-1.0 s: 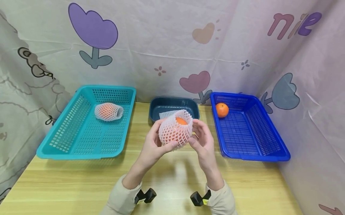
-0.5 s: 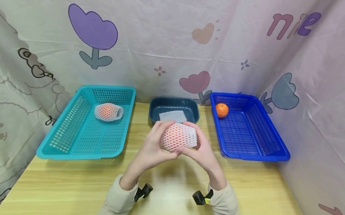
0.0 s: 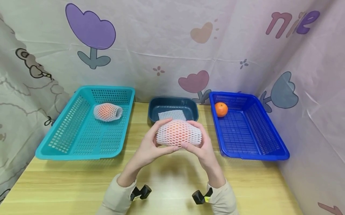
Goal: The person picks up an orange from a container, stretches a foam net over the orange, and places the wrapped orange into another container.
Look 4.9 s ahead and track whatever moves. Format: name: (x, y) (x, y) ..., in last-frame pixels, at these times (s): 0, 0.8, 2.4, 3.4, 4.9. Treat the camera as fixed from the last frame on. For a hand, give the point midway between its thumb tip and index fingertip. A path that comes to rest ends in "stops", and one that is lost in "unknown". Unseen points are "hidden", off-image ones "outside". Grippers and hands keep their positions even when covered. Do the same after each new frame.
orange in white foam net: (178, 134) (136, 127) (97, 130) (105, 128) (105, 128)
left hand: (171, 135) (125, 126) (85, 123) (110, 109) (228, 109)
right hand: (181, 134) (139, 125) (98, 120) (149, 90) (224, 104)

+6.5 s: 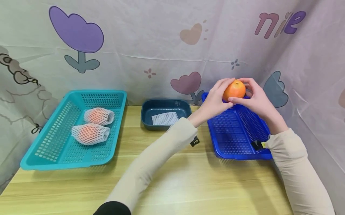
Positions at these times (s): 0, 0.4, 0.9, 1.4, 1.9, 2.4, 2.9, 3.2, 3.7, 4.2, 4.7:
orange: (235, 91) (213, 101) (172, 137) (163, 147) (164, 146) (164, 147) stops
left hand: (232, 90) (211, 101) (170, 137) (159, 149) (159, 148) (160, 149) (162, 150) stops
right hand: (232, 89) (211, 100) (168, 137) (160, 146) (160, 146) (161, 147) (161, 150) (161, 147) (168, 115) (162, 116) (164, 120)

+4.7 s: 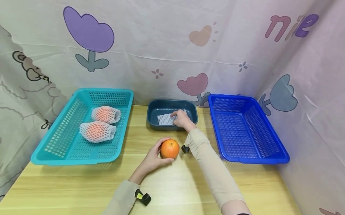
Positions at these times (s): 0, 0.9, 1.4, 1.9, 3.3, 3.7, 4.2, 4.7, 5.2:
white foam net: (169, 119) (169, 121) (170, 120) (171, 121) (169, 111) (172, 122) (172, 127) (171, 131) (171, 132)
left hand: (168, 150) (168, 150) (168, 150) (168, 150) (168, 150) (167, 151) (167, 152) (167, 152) (159, 145)
right hand: (169, 120) (170, 122) (169, 117) (171, 119) (173, 117) (175, 130) (175, 135) (174, 138) (171, 143)

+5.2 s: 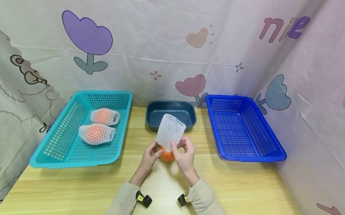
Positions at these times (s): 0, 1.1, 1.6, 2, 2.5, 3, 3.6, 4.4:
white foam net: (170, 132) (159, 149) (152, 150) (149, 153) (156, 152) (162, 150) (165, 153) (169, 149)
right hand: (171, 143) (165, 150) (156, 149) (156, 149) (161, 145) (163, 142) (167, 139) (171, 132)

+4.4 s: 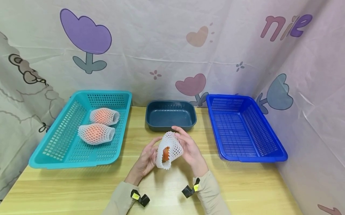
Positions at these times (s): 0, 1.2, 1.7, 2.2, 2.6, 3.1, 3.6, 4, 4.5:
left hand: (156, 144) (153, 140) (155, 141) (156, 144) (156, 146) (156, 145) (155, 143) (155, 145) (164, 143)
right hand: (171, 132) (177, 135) (176, 138) (175, 139) (175, 141) stops

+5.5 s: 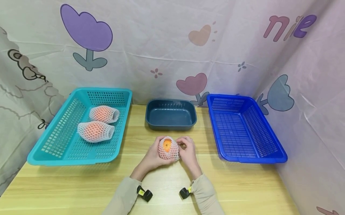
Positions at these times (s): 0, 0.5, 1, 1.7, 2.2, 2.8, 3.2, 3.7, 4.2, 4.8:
orange: (168, 148) (162, 143) (165, 145) (164, 141) (165, 142) (166, 140) (166, 139) (169, 144) (168, 143) (165, 141)
white foam net: (168, 149) (164, 144) (165, 147) (164, 140) (165, 141) (166, 140) (167, 139) (169, 144) (169, 144) (166, 142)
left hand: (167, 150) (158, 144) (160, 140) (161, 141) (163, 144) (161, 141) (160, 142) (163, 145) (163, 146) (160, 142)
right hand: (173, 145) (171, 143) (167, 144) (170, 142) (170, 144) (171, 143) (171, 145) (176, 142) (178, 140) (173, 143)

